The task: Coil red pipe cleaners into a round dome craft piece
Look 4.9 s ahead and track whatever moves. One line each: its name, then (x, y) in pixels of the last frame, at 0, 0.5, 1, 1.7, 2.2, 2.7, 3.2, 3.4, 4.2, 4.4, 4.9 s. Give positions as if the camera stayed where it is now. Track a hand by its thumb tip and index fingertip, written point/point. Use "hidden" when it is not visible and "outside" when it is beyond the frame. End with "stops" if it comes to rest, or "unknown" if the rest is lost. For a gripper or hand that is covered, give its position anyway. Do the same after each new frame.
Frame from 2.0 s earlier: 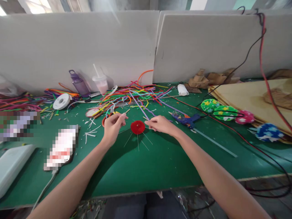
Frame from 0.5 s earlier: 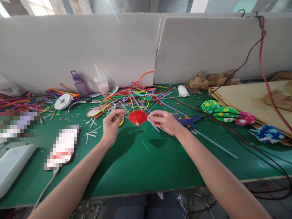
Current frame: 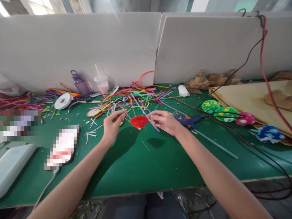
red coiled dome with wire spokes: (139, 122) (141, 113) (140, 109) (140, 107) (138, 117) stops
left hand: (125, 114)/(127, 111) (128, 116)/(129, 113) (129, 116)/(129, 116) (129, 116)/(131, 118) (131, 117)/(131, 118) (132, 120)/(128, 117) (133, 121)/(129, 118) (133, 121)/(129, 117) (135, 120)/(132, 115) stops

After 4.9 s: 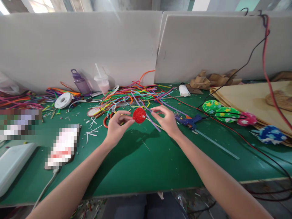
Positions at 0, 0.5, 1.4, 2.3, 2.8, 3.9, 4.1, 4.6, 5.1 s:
left hand: (135, 120)/(130, 114) (139, 125)/(136, 122) (136, 122)/(132, 118) (135, 120)/(135, 119) (135, 119)/(136, 120) (135, 119)/(136, 121) (136, 119)/(136, 122) (138, 125)/(138, 122) (137, 124)/(137, 123)
right hand: (152, 113)/(150, 111) (143, 122)/(140, 123) (157, 111)/(155, 112) (146, 115)/(145, 115) (147, 115)/(146, 115) (147, 115)/(145, 116) (145, 117)/(144, 117) (145, 119)/(144, 119) (144, 120)/(144, 119)

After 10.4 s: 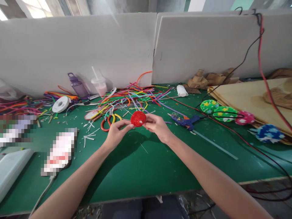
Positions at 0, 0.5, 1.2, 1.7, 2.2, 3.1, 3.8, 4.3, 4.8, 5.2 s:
red coiled dome with wire spokes: (138, 119) (134, 120) (130, 130) (131, 130) (131, 130) (131, 130) (131, 130) (127, 117) (132, 113) (132, 113)
red pipe cleaner: hidden hidden hidden hidden hidden (167, 77) (167, 129) stops
left hand: (134, 125)/(134, 126) (129, 124)/(132, 129) (105, 114)/(105, 127) (104, 115)/(110, 116) (103, 116)/(109, 117) (105, 115)/(111, 118) (126, 125)/(128, 117) (121, 119)/(123, 112) (123, 118)/(122, 114) (124, 118)/(126, 120)
right hand: (143, 125)/(141, 120) (140, 122)/(138, 119) (136, 128)/(134, 126) (149, 113)/(148, 115) (147, 105)/(146, 103) (140, 77)/(140, 78) (145, 116)/(136, 114) (144, 115)/(140, 116) (141, 115)/(141, 118) (140, 115)/(140, 117)

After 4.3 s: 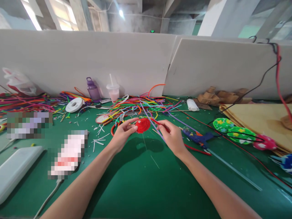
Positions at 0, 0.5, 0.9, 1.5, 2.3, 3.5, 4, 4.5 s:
red coiled dome with wire spokes: (142, 125) (147, 122) (147, 121) (142, 123) (145, 125) (144, 126) (144, 125) (145, 127)
red pipe cleaner: (185, 145) (186, 146) (185, 146) (187, 137) (183, 146) (184, 139) (189, 136) (159, 126)
left hand: (138, 127)/(138, 119) (138, 125)/(136, 121) (140, 126)/(140, 127) (139, 126)/(140, 132) (143, 129)/(143, 135) (144, 130)/(143, 136) (142, 130)/(141, 134) (142, 132)/(139, 139)
right hand: (161, 125)/(156, 126) (158, 124)/(157, 127) (157, 125)/(156, 127) (161, 125)/(153, 123) (153, 133)/(148, 134) (156, 131)/(153, 133) (159, 128)/(157, 129) (160, 125)/(164, 125)

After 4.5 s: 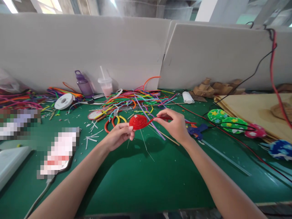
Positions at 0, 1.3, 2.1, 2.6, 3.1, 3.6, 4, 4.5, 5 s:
red coiled dome with wire spokes: (138, 122) (149, 142) (158, 147) (159, 150) (156, 149) (158, 151) (157, 151) (157, 149) (140, 121)
red pipe cleaner: (153, 120) (156, 124) (147, 113) (142, 124) (141, 120) (143, 121) (150, 119) (139, 123) (127, 149)
left hand: (134, 128)/(132, 134) (144, 149)/(142, 155) (152, 154)/(149, 161) (153, 158)/(151, 164) (153, 159)/(151, 165) (154, 162)/(153, 167) (153, 161)/(152, 166) (153, 158)/(150, 164) (139, 129)/(137, 138)
right hand: (153, 119)/(157, 118) (157, 116)/(156, 119) (153, 120)/(150, 120) (149, 125)/(141, 126) (147, 121)/(136, 120) (144, 121)/(136, 122) (147, 120)/(139, 119) (131, 125)/(132, 124) (131, 149)/(127, 155)

